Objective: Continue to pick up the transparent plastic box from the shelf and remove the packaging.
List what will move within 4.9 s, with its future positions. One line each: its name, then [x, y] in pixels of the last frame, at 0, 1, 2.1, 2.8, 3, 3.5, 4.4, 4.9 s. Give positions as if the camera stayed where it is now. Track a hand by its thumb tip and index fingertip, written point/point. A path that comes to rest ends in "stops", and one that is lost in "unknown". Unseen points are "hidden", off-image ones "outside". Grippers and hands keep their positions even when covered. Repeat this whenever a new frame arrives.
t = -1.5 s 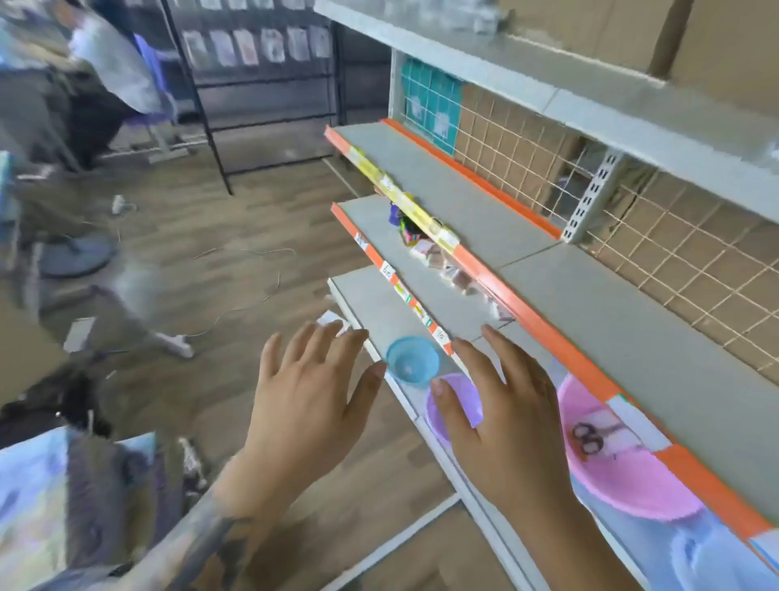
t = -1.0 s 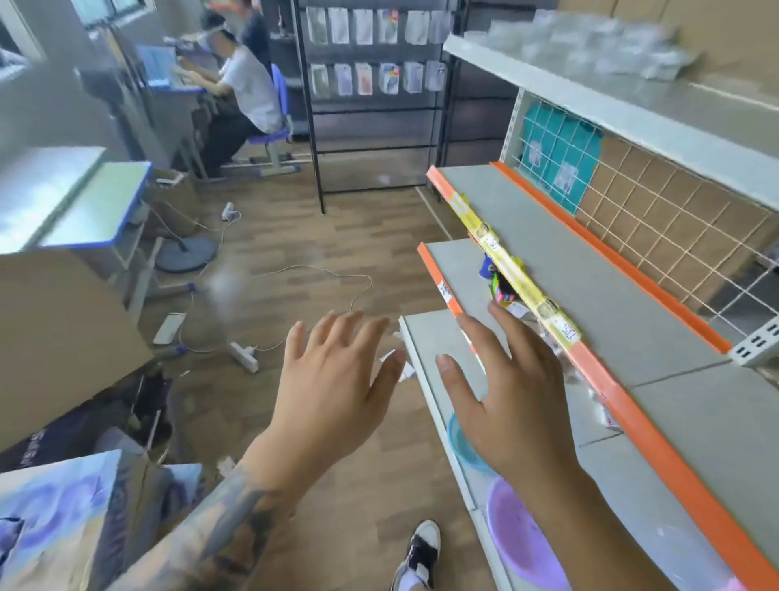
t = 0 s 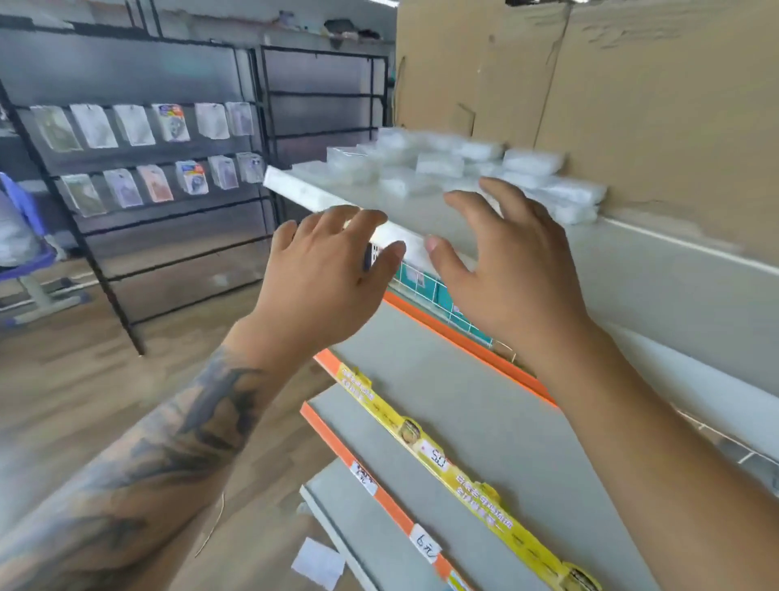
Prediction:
transparent plastic box: [575, 190] [568, 186] [617, 176] outside outside hidden hidden hidden
transparent plastic box: [533, 161] [534, 156] [542, 140] [674, 284] outside hidden hidden hidden
left hand: [396, 243]/[379, 220] [519, 161]/[532, 141] [540, 158]/[557, 122] [675, 332]/[735, 246] outside unknown
right hand: [439, 237]/[454, 198] [551, 193]/[577, 179] [585, 178]/[617, 156] outside outside unknown

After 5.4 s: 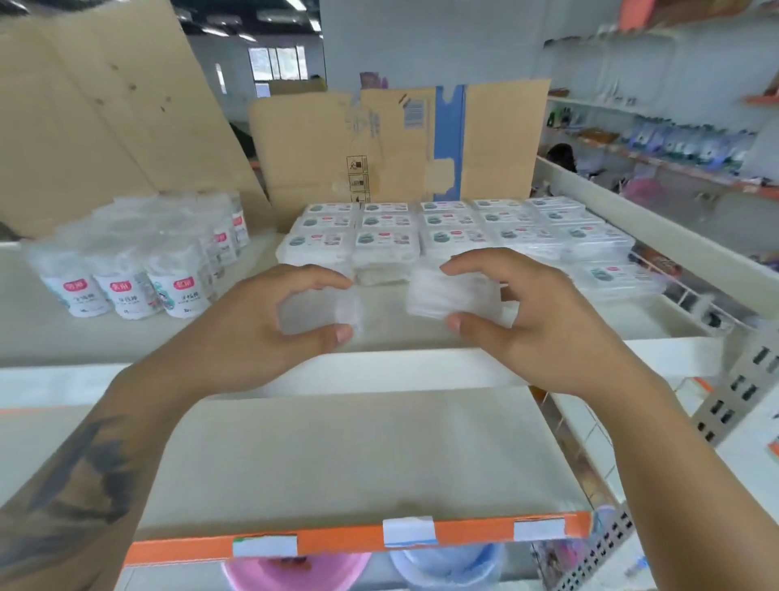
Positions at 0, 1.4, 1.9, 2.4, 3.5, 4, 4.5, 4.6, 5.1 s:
transparent plastic box: [453, 294] [447, 291] [457, 293] [499, 284] [461, 283] stops
transparent plastic box: [319, 312] hidden hidden [281, 318] [381, 293] [400, 260] [379, 255] [376, 254] [390, 290]
left hand: [349, 333]/[353, 286] [445, 334]/[435, 279] [455, 329]/[433, 260] [441, 327]/[429, 290] [348, 290]/[358, 288] [346, 258]/[366, 275] [359, 284]/[359, 240] [345, 287]/[349, 236] [335, 293]/[315, 252]
right hand: [450, 317]/[443, 274] [453, 285]/[451, 229] [456, 336]/[456, 268] [495, 306]/[485, 269] [413, 328]/[412, 264] [412, 273]/[451, 249] [363, 307]/[373, 221] [382, 316]/[389, 210] [418, 313]/[390, 281]

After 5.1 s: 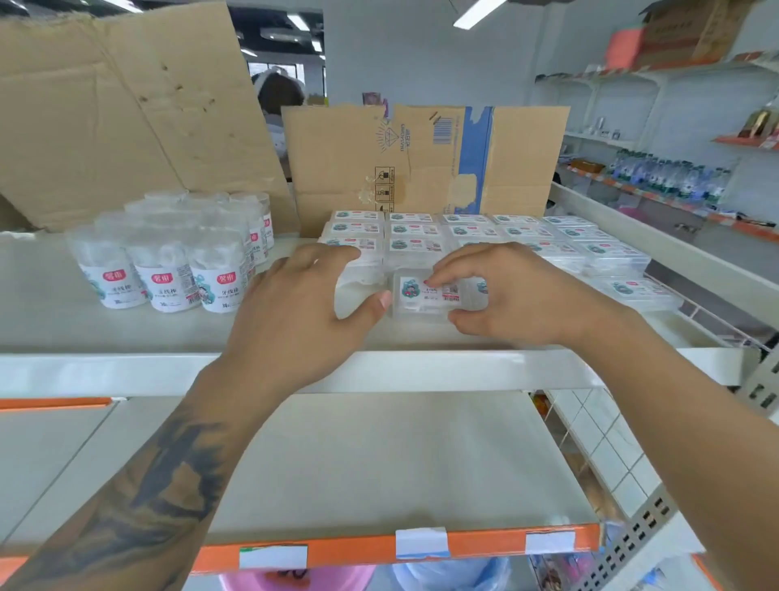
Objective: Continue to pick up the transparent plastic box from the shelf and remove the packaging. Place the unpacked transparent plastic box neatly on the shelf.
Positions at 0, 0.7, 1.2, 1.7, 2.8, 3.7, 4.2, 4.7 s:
left hand: [385, 292]/[358, 253] [410, 282]/[384, 239] [426, 273]/[392, 238] [398, 425]/[367, 356] unknown
right hand: [455, 317]/[427, 284] [481, 283]/[478, 249] [472, 284]/[479, 240] [446, 401]/[461, 340] unknown

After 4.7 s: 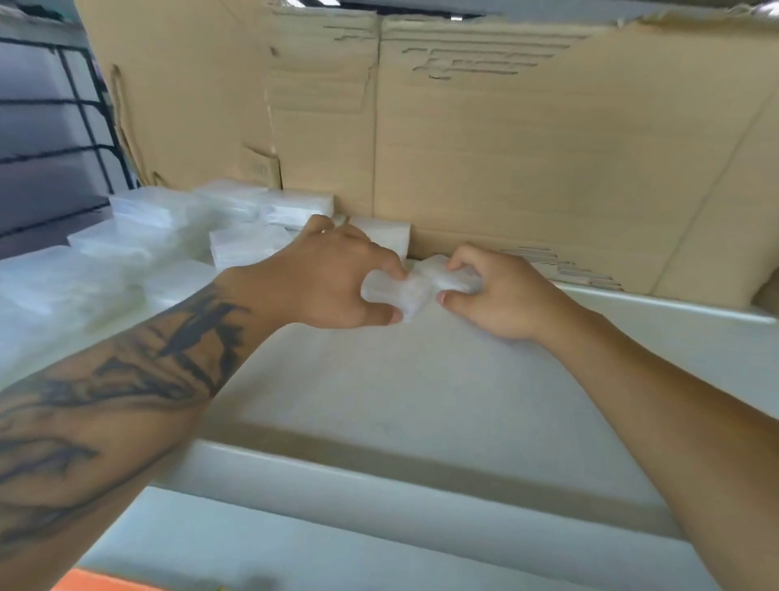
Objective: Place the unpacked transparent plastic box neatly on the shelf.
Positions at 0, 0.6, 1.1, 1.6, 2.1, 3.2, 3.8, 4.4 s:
transparent plastic box: [448, 275] [457, 277] [663, 387] hidden hidden outside outside hidden
transparent plastic box: [396, 292] [401, 296] [546, 412] hidden hidden outside hidden hidden
left hand: [405, 314]/[403, 279] [411, 324]/[414, 271] [560, 474]/[544, 369] unknown
right hand: [441, 295]/[448, 274] [446, 295]/[451, 263] [642, 422]/[627, 327] unknown

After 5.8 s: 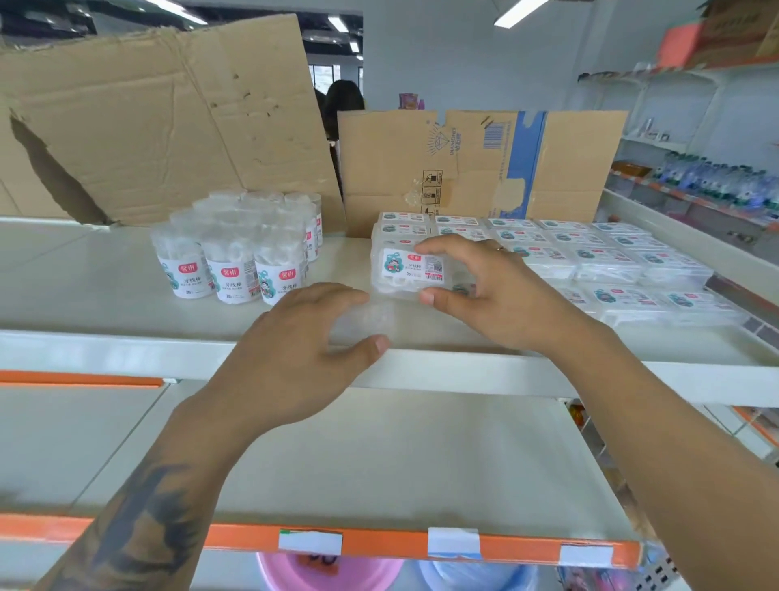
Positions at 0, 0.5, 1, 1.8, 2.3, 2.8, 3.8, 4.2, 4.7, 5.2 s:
transparent plastic box: [411, 267] [400, 294] hidden hidden hidden [400, 304] [400, 304] [400, 304] hidden hidden
transparent plastic box: [363, 324] [336, 327] [377, 303] [450, 260] [436, 339] [416, 271] [401, 276] [401, 276] hidden hidden
left hand: [387, 335]/[369, 290] [356, 331]/[353, 301] [384, 293]/[381, 280] [408, 285]/[413, 287] [409, 374]/[404, 291] [375, 363]/[343, 309] [375, 379]/[333, 342] [160, 521]/[169, 443] outside outside
right hand: [423, 294]/[416, 250] [419, 305]/[414, 287] [416, 321]/[408, 278] [473, 289]/[475, 267] [460, 309]/[453, 309] [424, 308]/[423, 253] [438, 274]/[441, 246] [229, 450]/[250, 404] outside outside

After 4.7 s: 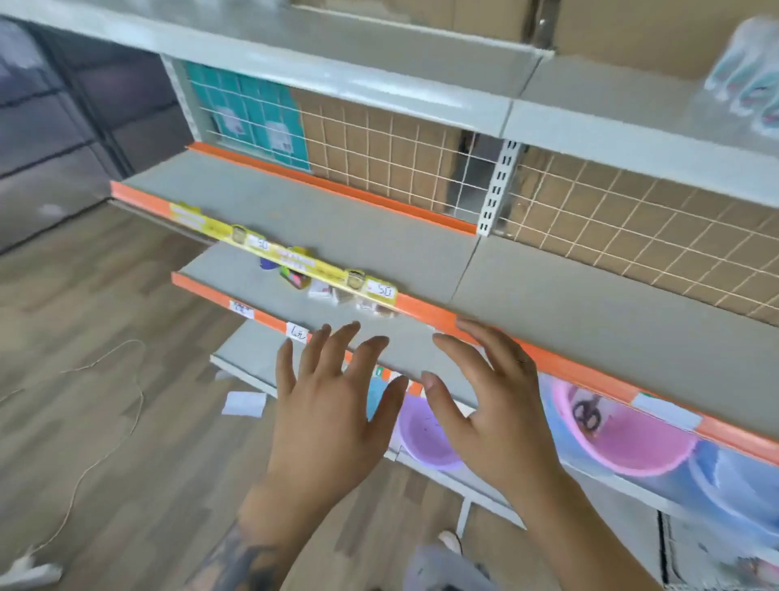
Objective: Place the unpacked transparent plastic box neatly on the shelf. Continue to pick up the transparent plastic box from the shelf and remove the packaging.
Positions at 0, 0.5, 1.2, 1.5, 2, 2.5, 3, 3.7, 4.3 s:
transparent plastic box: hidden hidden outside outside outside outside outside [251, 375] [676, 408]
transparent plastic box: hidden hidden outside outside outside outside [163, 41] [397, 486] outside
left hand: [395, 381]/[378, 346] [156, 283]/[152, 263] [37, 28]/[34, 16] outside outside outside [56, 40]/[76, 13] [307, 419]/[348, 351] [681, 461]/[676, 386]
right hand: [434, 372]/[439, 342] [205, 270]/[211, 246] [86, 31]/[101, 13] outside outside outside [128, 60]/[148, 19] [351, 485]/[409, 490] [759, 577]/outside

